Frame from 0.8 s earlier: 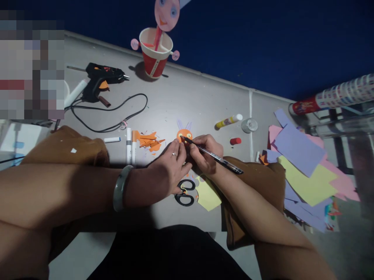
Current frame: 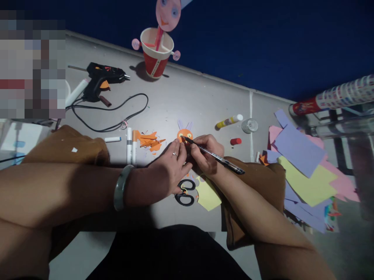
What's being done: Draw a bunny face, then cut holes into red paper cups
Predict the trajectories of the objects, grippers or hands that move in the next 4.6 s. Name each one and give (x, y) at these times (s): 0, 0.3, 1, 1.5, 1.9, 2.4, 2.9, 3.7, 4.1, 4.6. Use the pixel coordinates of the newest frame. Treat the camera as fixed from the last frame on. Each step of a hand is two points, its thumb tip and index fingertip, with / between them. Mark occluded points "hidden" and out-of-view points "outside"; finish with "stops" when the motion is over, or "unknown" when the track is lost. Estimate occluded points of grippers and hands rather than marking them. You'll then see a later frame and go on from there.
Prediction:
black pen: (214, 156) (214, 156) (221, 157) (227, 154) (224, 153) (223, 154) (223, 154) (225, 153) (228, 156) (249, 141)
left hand: (181, 189)/(188, 159) (181, 190)/(188, 159) (180, 190)/(186, 160) (181, 190)/(190, 158) (179, 190)/(190, 159) (180, 190)/(190, 160) (179, 190)/(189, 159) (180, 190)/(190, 159) (180, 190)/(190, 159) (188, 200)/(201, 170)
right hand: (192, 146)/(193, 145) (192, 145)/(194, 145) (198, 145)/(201, 145) (204, 142)/(207, 146) (202, 142)/(204, 145) (201, 142)/(203, 144) (201, 142)/(203, 144) (202, 142)/(204, 145) (204, 142)/(207, 144) (232, 126)/(231, 131)

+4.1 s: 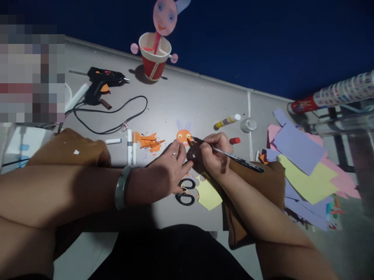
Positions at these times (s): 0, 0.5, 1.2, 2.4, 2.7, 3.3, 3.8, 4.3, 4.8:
black pen: (227, 155) (248, 140) (239, 143) (224, 150) stops
left hand: (181, 190)/(190, 159) (188, 200)/(201, 169) (185, 187)/(192, 155) (180, 187)/(188, 156) stops
right hand: (203, 142)/(206, 144) (230, 126)/(230, 131) (217, 130)/(221, 131) (201, 141)/(204, 144) (201, 142)/(203, 144) (200, 142)/(202, 145) (201, 141)/(203, 144) stops

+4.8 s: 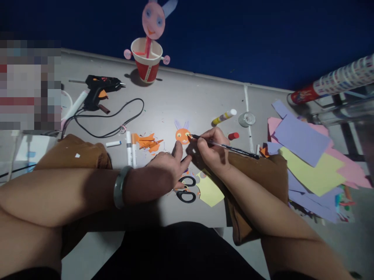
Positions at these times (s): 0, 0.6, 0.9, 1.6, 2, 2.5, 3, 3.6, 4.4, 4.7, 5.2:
black pen: (223, 146) (223, 148) (222, 148) (216, 152) (214, 153) stops
right hand: (200, 138)/(203, 140) (199, 140)/(203, 143) (198, 140)/(200, 142) (191, 144)/(194, 144) (190, 145)/(191, 145) stops

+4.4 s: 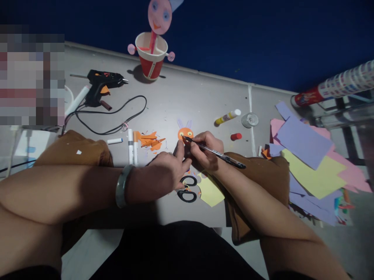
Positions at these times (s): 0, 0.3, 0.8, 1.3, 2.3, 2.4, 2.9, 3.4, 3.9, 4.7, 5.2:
black pen: (214, 152) (213, 151) (214, 151) (214, 152) (214, 152) (214, 152) (216, 152) (239, 154) hidden hidden hidden
left hand: (183, 186)/(188, 157) (184, 187)/(186, 156) (184, 185)/(186, 156) (184, 186)/(187, 157) (184, 186)/(187, 156) (184, 186)/(188, 156) (184, 186)/(188, 156) (185, 184)/(190, 153) (191, 180)/(191, 150) (184, 152)/(179, 142) (186, 163)/(179, 155)
right hand: (192, 143)/(194, 143) (193, 142)/(193, 143) (192, 142)/(193, 142) (193, 142)/(194, 143) (193, 142)/(194, 143) (193, 142)/(194, 143) (193, 142)/(195, 143) (206, 134)/(210, 130) (224, 124)/(226, 123) (290, 106)/(284, 101) (253, 116)/(250, 105)

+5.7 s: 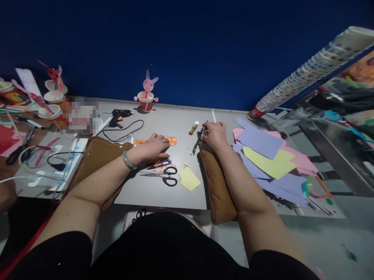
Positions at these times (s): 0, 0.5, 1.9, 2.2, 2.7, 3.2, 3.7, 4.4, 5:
left hand: (169, 155)/(165, 152) (161, 134)/(163, 132) (158, 161)/(161, 153) (153, 157)/(157, 157) (147, 145)/(150, 145) (152, 136)/(150, 138) (143, 147)/(148, 141) (144, 143)/(148, 138) (145, 144)/(148, 142)
right hand: (207, 131)/(202, 127) (205, 132)/(200, 130) (205, 134)/(200, 132) (205, 133)/(201, 130) (206, 131)/(205, 131) (169, 160)/(169, 156) (155, 166)/(157, 156) (149, 163)/(152, 150) (148, 162)/(149, 148)

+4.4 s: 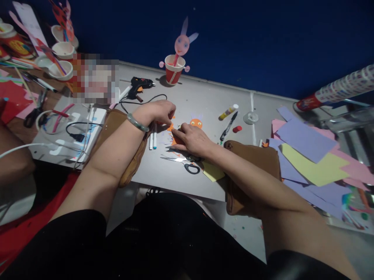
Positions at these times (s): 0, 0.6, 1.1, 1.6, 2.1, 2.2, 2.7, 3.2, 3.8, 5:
pink and pale blue straws: (370, 227) (370, 227) (370, 227) (370, 227) (370, 227) (370, 227) outside outside outside (257, 223)
left hand: (167, 123)/(170, 119) (167, 125)/(170, 123) (175, 127)/(173, 127) (182, 123)/(178, 121) (183, 121)/(178, 118) (183, 120)/(178, 118) (182, 120)/(178, 117) (183, 121)/(179, 119) (201, 115)/(194, 113) (225, 209)/(215, 207)
right hand: (171, 147)/(173, 133) (169, 146)/(171, 130) (183, 152)/(179, 150) (336, 189)/(335, 187) (334, 208)/(335, 210) (337, 209)/(338, 210) (364, 224)/(362, 222) outside (332, 264)/(325, 261) (237, 208)/(238, 216)

